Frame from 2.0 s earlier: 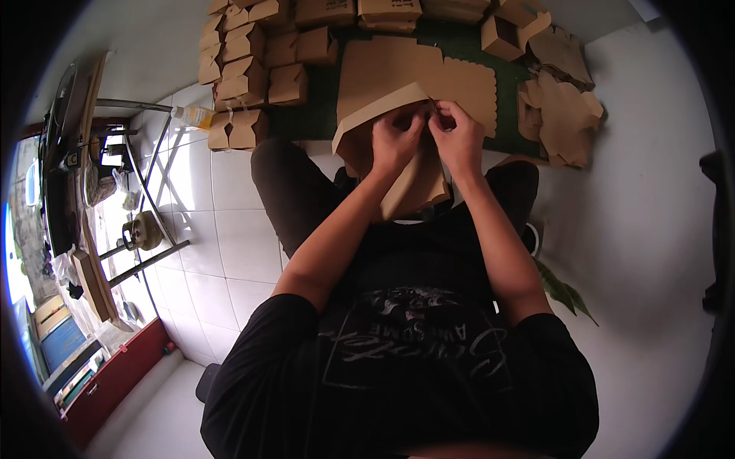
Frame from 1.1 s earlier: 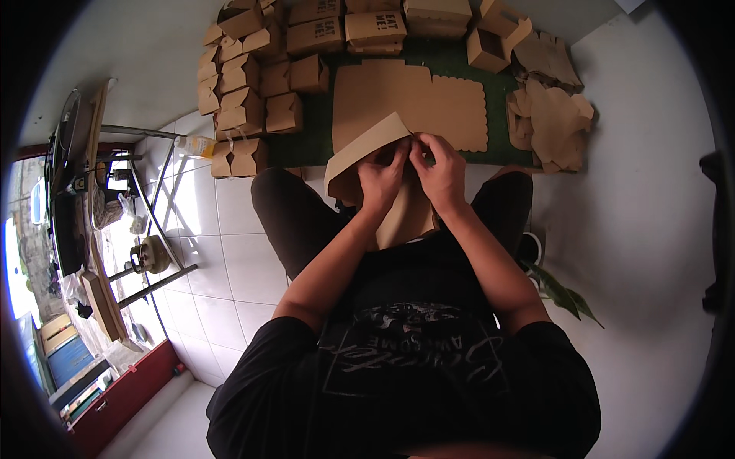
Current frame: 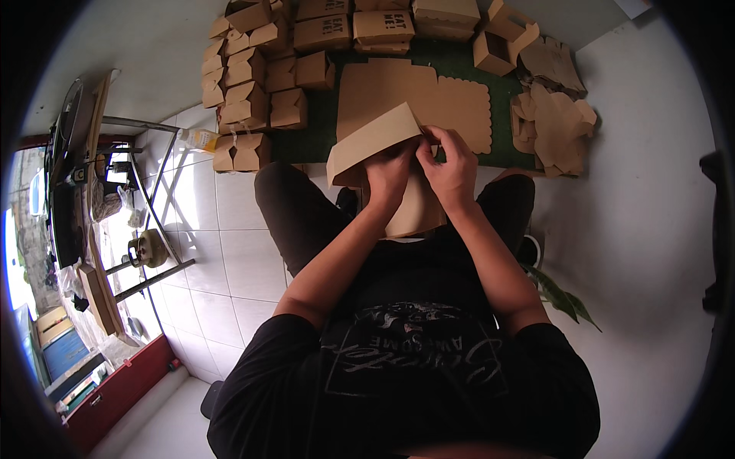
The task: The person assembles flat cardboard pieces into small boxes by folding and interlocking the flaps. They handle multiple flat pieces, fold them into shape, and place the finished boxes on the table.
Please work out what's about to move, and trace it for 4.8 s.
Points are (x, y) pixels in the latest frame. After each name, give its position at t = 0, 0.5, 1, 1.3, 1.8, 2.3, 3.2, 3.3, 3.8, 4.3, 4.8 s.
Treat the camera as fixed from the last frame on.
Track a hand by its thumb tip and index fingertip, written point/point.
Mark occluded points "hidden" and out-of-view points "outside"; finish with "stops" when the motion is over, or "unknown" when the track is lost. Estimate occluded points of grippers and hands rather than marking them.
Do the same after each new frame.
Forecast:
partly folded brown cardboard box with scalloped lid: (388, 168) (414, 172) (417, 196) (418, 199) (423, 193) (424, 200) (417, 203) (414, 202) (410, 192) (412, 196) (412, 187)
left hand: (413, 139)/(406, 133) (441, 215)/(434, 203) (400, 175)/(402, 158) (397, 169)/(401, 157) (395, 168)/(404, 159) (398, 171)/(402, 162) (390, 180)/(389, 175) (389, 179)/(390, 174) (388, 162)/(390, 155) (394, 165)/(395, 158) (396, 140)/(402, 128)
right hand: (425, 141)/(428, 128) (431, 146)/(424, 128) (413, 175)/(414, 149) (414, 170)/(414, 145) (431, 167)/(428, 152) (431, 164)/(431, 152) (427, 175)/(417, 164) (424, 177)/(422, 166) (417, 162)/(414, 151) (427, 167)/(420, 157) (417, 141)/(411, 127)

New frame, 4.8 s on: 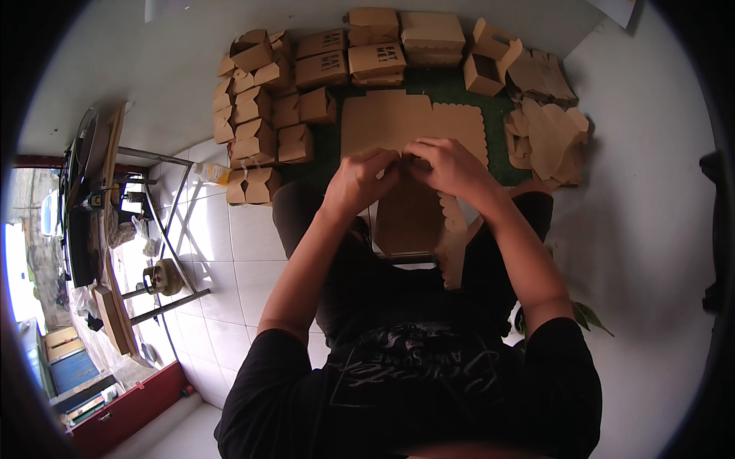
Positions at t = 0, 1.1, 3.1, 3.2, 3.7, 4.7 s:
partly folded brown cardboard box with scalloped lid: (411, 212) (403, 145) (408, 166) (405, 154) (398, 125) (376, 147)
left hand: (393, 169)/(398, 157) (382, 136)/(368, 123) (374, 123)/(378, 132) (359, 115)/(368, 121) (401, 134)/(404, 128) (406, 140)/(405, 135)
right hand: (412, 168)/(406, 155) (441, 138)/(451, 125) (429, 133)/(427, 128) (435, 126)/(434, 121) (434, 122)/(437, 117) (412, 140)/(411, 139)

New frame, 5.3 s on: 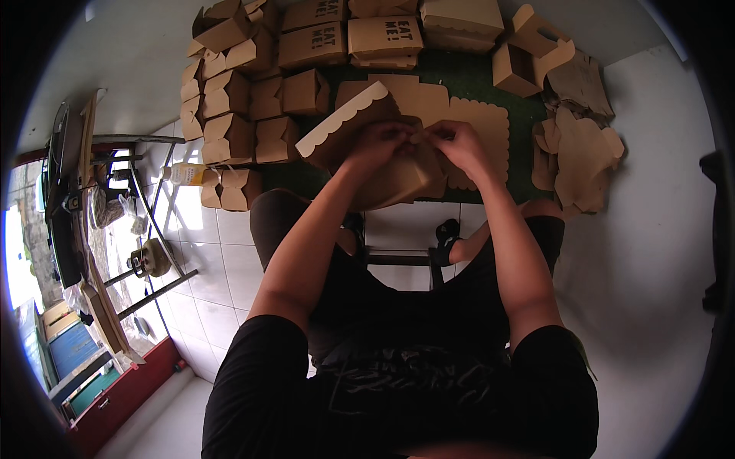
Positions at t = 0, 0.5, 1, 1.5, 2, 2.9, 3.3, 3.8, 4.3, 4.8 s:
partly folded brown cardboard box with scalloped lid: (379, 145) (378, 144) (376, 142) (375, 143) (381, 145) (381, 146) (390, 136) stops
left hand: (406, 138)/(413, 132) (414, 142)/(411, 130) (417, 141)/(408, 132) (414, 138)/(406, 128) (408, 137)/(413, 130) (410, 140)/(417, 135) (436, 178)/(431, 153) (433, 171)/(432, 157) (429, 165)/(430, 155) (428, 166)/(430, 152)
right hand: (424, 135)/(424, 135) (424, 136)/(424, 135) (424, 137)/(422, 135) (416, 140)/(419, 137) (425, 136)/(430, 133) (426, 133)/(430, 131) (436, 123)/(442, 121) (446, 153)/(453, 152) (442, 155)/(451, 146) (438, 147)/(437, 150)

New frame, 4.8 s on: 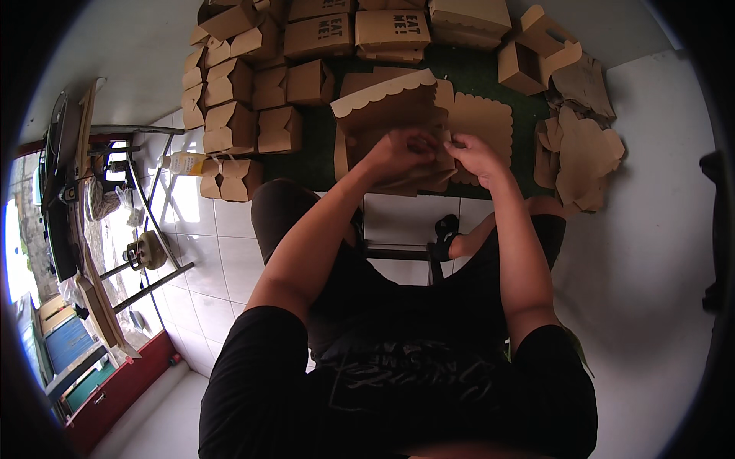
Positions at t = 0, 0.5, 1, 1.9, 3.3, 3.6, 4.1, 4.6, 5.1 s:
partly folded brown cardboard box with scalloped lid: (395, 132) (391, 131) (387, 129) (385, 130) (383, 145) (383, 143) (375, 139) (370, 142) (366, 138)
left hand: (432, 160)/(433, 146) (431, 157)/(433, 144) (433, 153)/(428, 140) (429, 143)/(424, 137) (417, 134)/(418, 129) (416, 132)/(416, 129) (418, 115)/(409, 137) (416, 111)/(404, 134) (410, 112)/(399, 133)
right hand: (442, 142)/(440, 145) (443, 147)/(441, 142) (441, 146)/(438, 139) (443, 157)/(439, 139) (447, 145)/(447, 140) (445, 154)/(451, 145) (425, 141)/(431, 125) (417, 146)/(418, 133) (412, 155)/(411, 140)

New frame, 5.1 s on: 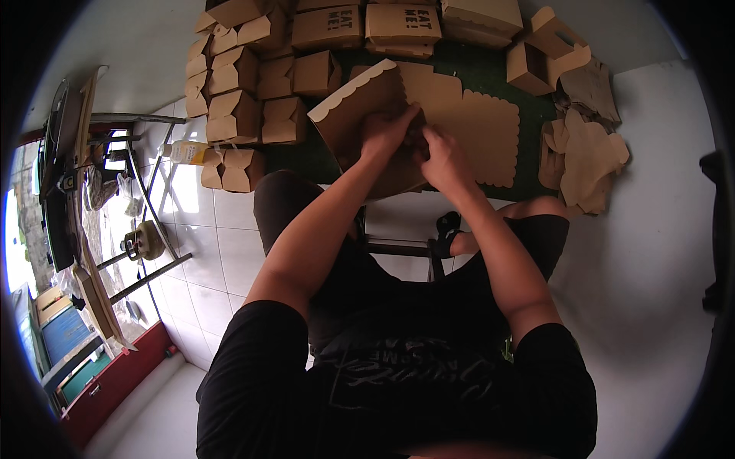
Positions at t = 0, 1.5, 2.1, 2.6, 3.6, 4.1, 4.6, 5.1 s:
left hand: (418, 106)/(405, 127) (413, 114)/(402, 118) (409, 115)/(402, 129) (398, 102)/(387, 110) (398, 127)/(408, 122) (402, 122)/(397, 111) (410, 121)/(396, 113) (403, 115)/(399, 107)
right hand: (418, 150)/(417, 135) (420, 146)/(420, 139) (416, 143)/(422, 144) (414, 146)/(420, 140) (407, 157)/(413, 143) (419, 153)/(420, 140) (400, 147)/(416, 136) (415, 141)/(422, 139)

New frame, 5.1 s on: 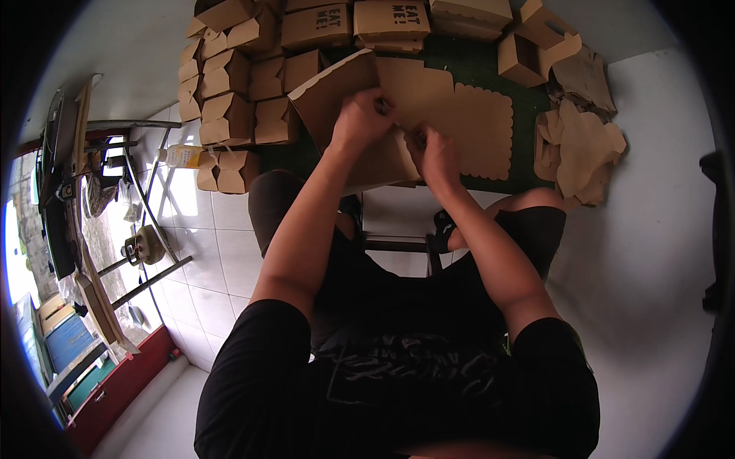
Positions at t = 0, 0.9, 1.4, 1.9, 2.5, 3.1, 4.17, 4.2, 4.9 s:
partly folded brown cardboard box with scalloped lid: (356, 124) (356, 129) (360, 133) (358, 133) (363, 151) (361, 135) stops
left hand: (394, 111)/(391, 104) (383, 110)/(377, 102) (399, 130)/(394, 121) (396, 113)/(384, 130) (397, 140)/(386, 138) (403, 142)/(391, 135) (412, 131)/(403, 125) (409, 132)/(401, 127) (403, 136)/(398, 128)

